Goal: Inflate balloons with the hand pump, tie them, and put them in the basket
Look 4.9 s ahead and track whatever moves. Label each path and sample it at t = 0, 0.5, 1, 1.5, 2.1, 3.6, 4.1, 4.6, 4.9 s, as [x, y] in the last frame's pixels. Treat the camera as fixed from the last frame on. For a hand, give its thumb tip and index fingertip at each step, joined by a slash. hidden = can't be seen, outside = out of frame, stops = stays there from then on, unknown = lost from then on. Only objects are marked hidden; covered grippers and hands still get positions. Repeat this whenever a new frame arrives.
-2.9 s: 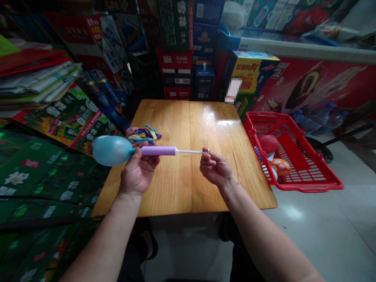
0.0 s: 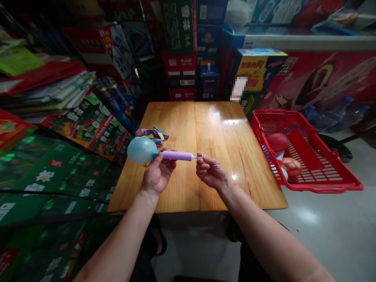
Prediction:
light blue balloon: [142, 150] [139, 154] [143, 151] [137, 156] [136, 154] [138, 151] [141, 149] [136, 156] [138, 152]
right hand: [203, 155]/[202, 153] [199, 156]/[197, 154] [197, 157]/[196, 154] [204, 155]/[203, 153] [203, 155]/[202, 153] [197, 159]/[196, 157] [198, 159]/[197, 157] stops

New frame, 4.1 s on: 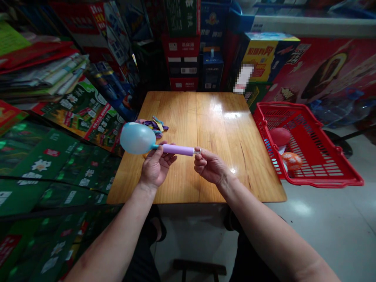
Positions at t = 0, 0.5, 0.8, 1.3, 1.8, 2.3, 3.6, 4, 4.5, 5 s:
purple hand pump: [179, 150] [180, 150] [179, 149] [181, 149] [177, 150] [177, 151] [187, 149] [186, 152] stops
light blue balloon: [138, 139] [134, 145] [136, 142] [139, 141] [137, 142] [133, 142] [109, 142] [105, 163] outside outside
left hand: [162, 146]/[166, 142] [159, 145]/[163, 141] [161, 146]/[165, 142] [164, 147]/[168, 144] [162, 147]/[166, 143] [159, 146]/[163, 142] [135, 144]/[138, 144] [137, 172]/[142, 172] [121, 272]/[131, 251] outside
right hand: [199, 150]/[198, 149] [204, 148]/[202, 147] [201, 149]/[199, 147] [200, 150]/[200, 148] [198, 152]/[196, 150] [200, 150]/[199, 149] [192, 157]/[195, 149] [162, 183]/[162, 185] outside/[128, 281] outside

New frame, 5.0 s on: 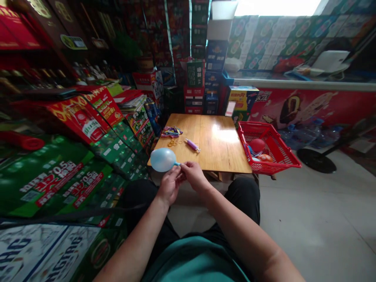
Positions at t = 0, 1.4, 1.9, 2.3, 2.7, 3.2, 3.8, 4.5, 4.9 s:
light blue balloon: [163, 160] [164, 168] [162, 164] [164, 164] [171, 158] [181, 163] [182, 165] [180, 163] [176, 168]
yellow rubber band: hidden hidden hidden hidden [174, 138] [181, 147] [181, 150] [180, 152] [178, 154]
left hand: [181, 168]/[184, 166] [163, 157]/[165, 159] [162, 155]/[164, 157] [162, 154]/[164, 156] [168, 146]/[168, 148] [179, 148]/[179, 149] [183, 150]/[179, 150] [179, 151]/[179, 150] [181, 154]/[179, 152]
right hand: [179, 165]/[181, 171] [171, 152]/[172, 155] [167, 143]/[167, 144] [170, 137]/[170, 139] [174, 138]/[177, 140] [181, 147]/[184, 149] [182, 147]/[184, 149] [181, 152]/[185, 152] [177, 151]/[181, 153]

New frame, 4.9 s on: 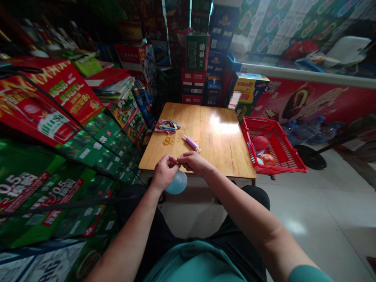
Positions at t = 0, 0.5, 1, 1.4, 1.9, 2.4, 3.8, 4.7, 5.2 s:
light blue balloon: [176, 182] [177, 179] [176, 179] [176, 180] [175, 182] [177, 181] [208, 154] [261, 147] [251, 133]
left hand: [181, 164]/[179, 161] [175, 162]/[173, 158] [181, 162]/[179, 159] [181, 164]/[180, 161] [180, 165]/[177, 163] [178, 163]/[178, 161] [214, 149]/[210, 147] [273, 138]/[270, 136] [261, 138]/[258, 133]
right hand: [178, 161]/[182, 162] [185, 158]/[190, 159] [180, 159]/[181, 161] [180, 159]/[180, 161] [176, 161]/[180, 163] [178, 159]/[180, 162] [233, 147]/[231, 150] [286, 147]/[288, 148] [269, 144]/[269, 145]

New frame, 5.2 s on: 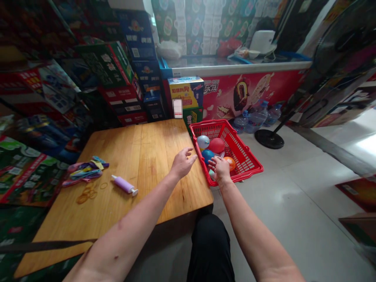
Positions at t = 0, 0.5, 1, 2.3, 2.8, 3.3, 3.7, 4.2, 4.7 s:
light blue balloon: hidden hidden hidden [101, 188] [108, 187] [109, 186] [108, 184] [104, 184] [95, 179]
left hand: [197, 156]/[195, 150] [149, 179]/[149, 172] [79, 184]/[82, 183] [97, 186]/[100, 185] [104, 187]/[109, 182] [104, 189]/[105, 188] [103, 186]/[106, 185] [94, 184]/[98, 186] [52, 188]/[48, 195]
right hand: [214, 157]/[216, 157] [183, 162]/[185, 160] [137, 170]/[139, 169] [111, 178]/[115, 175] [111, 181]/[115, 182] [113, 180]/[120, 177] [114, 185]/[117, 183] [116, 181]/[120, 183] [142, 165]/[146, 169]

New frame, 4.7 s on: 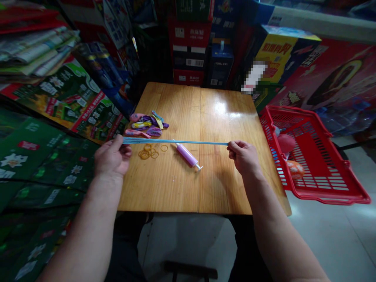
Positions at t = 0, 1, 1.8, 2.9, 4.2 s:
light blue balloon: [173, 142] [170, 156] [144, 144] [153, 149] [158, 147]
left hand: [129, 136]/[126, 142] [182, 157]/[183, 164] [154, 144]/[156, 143] [166, 149]/[168, 148] [166, 151]/[165, 148]
right hand: [226, 143]/[228, 148] [180, 164]/[179, 162] [191, 163]/[189, 157] [190, 169]/[187, 161] [186, 167]/[186, 163]

